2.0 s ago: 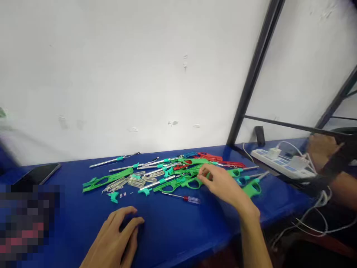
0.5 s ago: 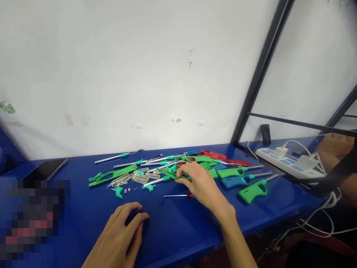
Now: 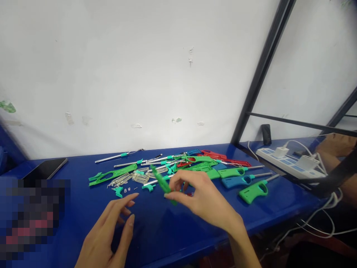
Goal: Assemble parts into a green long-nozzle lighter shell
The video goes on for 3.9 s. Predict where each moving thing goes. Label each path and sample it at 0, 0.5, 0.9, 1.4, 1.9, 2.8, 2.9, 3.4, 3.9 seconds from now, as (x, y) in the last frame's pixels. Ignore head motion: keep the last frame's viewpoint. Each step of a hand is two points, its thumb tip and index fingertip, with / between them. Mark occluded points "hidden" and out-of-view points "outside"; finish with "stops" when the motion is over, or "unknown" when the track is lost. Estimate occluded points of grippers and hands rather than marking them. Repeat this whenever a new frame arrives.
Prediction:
green lighter shell half: (163, 184) (141, 223) (150, 225) (133, 235) stops
metal nozzle tube with teal collar and wires: (155, 182) (155, 182) (155, 182) (159, 180) (156, 170) (108, 209) (108, 221) (86, 232) (101, 229)
left hand: (131, 217)/(134, 197) (130, 224)/(130, 221) (132, 224)/(139, 216) (138, 224)/(144, 212) (139, 225)/(145, 212) unknown
right hand: (166, 197)/(172, 196) (161, 208)/(158, 212) (180, 185)/(179, 189) (173, 179)/(172, 172) (171, 171)/(170, 163) (150, 200)/(140, 198) (143, 208)/(128, 208) (152, 211)/(148, 207) (153, 210)/(144, 211)

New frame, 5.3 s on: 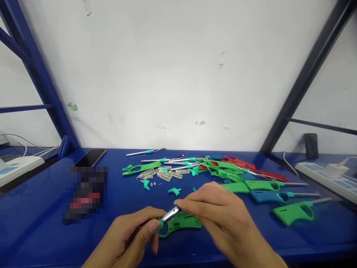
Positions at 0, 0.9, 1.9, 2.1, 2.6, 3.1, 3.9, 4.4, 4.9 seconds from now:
green lighter shell half: (178, 222) (178, 222) (178, 222) (178, 222) (178, 222) (178, 222) (168, 223) stops
metal nozzle tube with teal collar and wires: (163, 220) (152, 214) (137, 226) (137, 225) (140, 226) (143, 226) (145, 225) stops
right hand: (191, 207)/(175, 205) (172, 212)/(161, 212) (156, 225)/(150, 233) (156, 224)/(149, 232) (155, 223)/(147, 229) (156, 224)/(150, 236) (177, 223)/(174, 216) (174, 224)/(173, 222) (174, 212)/(173, 219)

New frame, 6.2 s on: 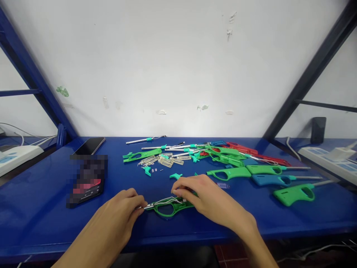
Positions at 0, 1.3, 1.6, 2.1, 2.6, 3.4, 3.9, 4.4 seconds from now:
metal nozzle tube with teal collar and wires: (148, 207) (148, 203) (99, 223) (104, 221) (103, 222) (109, 215) (111, 212) (112, 211)
teal plastic trigger: (176, 176) (165, 193) (168, 212) (167, 210) (169, 207) (172, 209) (172, 210) (172, 207)
left hand: (140, 203)/(144, 214) (156, 188)/(155, 193) (157, 206)/(158, 214) (153, 206)/(160, 218) (155, 206)/(159, 218) (162, 205)/(162, 213) (158, 208)/(163, 216) (160, 206)/(163, 215)
right hand: (174, 192)/(173, 202) (178, 202)/(173, 201) (179, 200)/(173, 198) (181, 198)/(174, 198) (180, 203)/(175, 203) (180, 207)/(176, 206) (179, 209)/(177, 213) (179, 209)/(178, 211)

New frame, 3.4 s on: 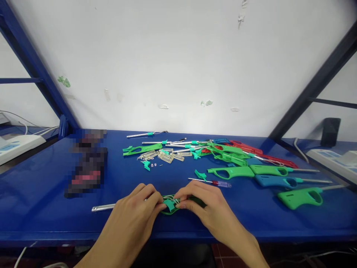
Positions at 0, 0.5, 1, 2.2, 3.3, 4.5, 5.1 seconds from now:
teal plastic trigger: (170, 205) (169, 206) (170, 203) (174, 201) (173, 200) (172, 199) (176, 202)
left hand: (159, 200)/(160, 209) (155, 203)/(160, 211) (158, 202)/(161, 210) (156, 197)/(163, 200) (140, 211)/(159, 204) (159, 203)/(166, 204) (167, 206)/(175, 202)
right hand: (177, 203)/(174, 202) (177, 206)/(175, 209) (177, 205)/(176, 208) (174, 204)/(169, 196) (175, 203)/(172, 198) (175, 198)/(172, 192) (185, 196)/(182, 195)

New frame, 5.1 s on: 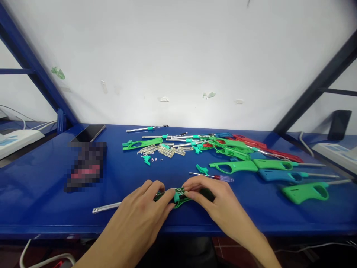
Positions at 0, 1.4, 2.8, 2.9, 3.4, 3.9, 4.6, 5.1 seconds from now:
metal nozzle tube with teal collar and wires: (109, 206) (160, 196) (156, 198) (155, 199) (154, 198) (128, 205) stops
left hand: (168, 200)/(175, 197) (155, 194)/(164, 193) (145, 199)/(155, 212) (146, 197)/(155, 211) (152, 194)/(160, 202) (143, 165)/(143, 162) (154, 158)/(150, 151) (159, 157)/(156, 149)
right hand: (185, 191)/(183, 190) (186, 192)/(184, 191) (185, 192)/(180, 195) (186, 192)/(180, 195) (186, 189)/(181, 190) (174, 150)/(174, 143) (176, 152)/(176, 144) unknown

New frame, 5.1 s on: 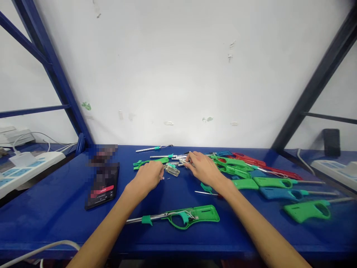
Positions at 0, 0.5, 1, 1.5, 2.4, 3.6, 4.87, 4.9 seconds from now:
clear lighter fuel tank: (184, 168) (186, 168) (176, 189) (172, 193) (174, 194) (181, 188) (186, 184) (186, 184)
tiny white plastic fitting: (161, 180) (162, 183) (163, 186) (163, 188) (163, 196) hidden hidden hidden
left hand: (168, 175)/(164, 168) (169, 182)/(164, 183) (160, 188)/(164, 188) (162, 187)/(161, 189) (165, 188)/(157, 196) (151, 183)/(152, 183) (149, 184)/(155, 186) (150, 184)/(154, 186)

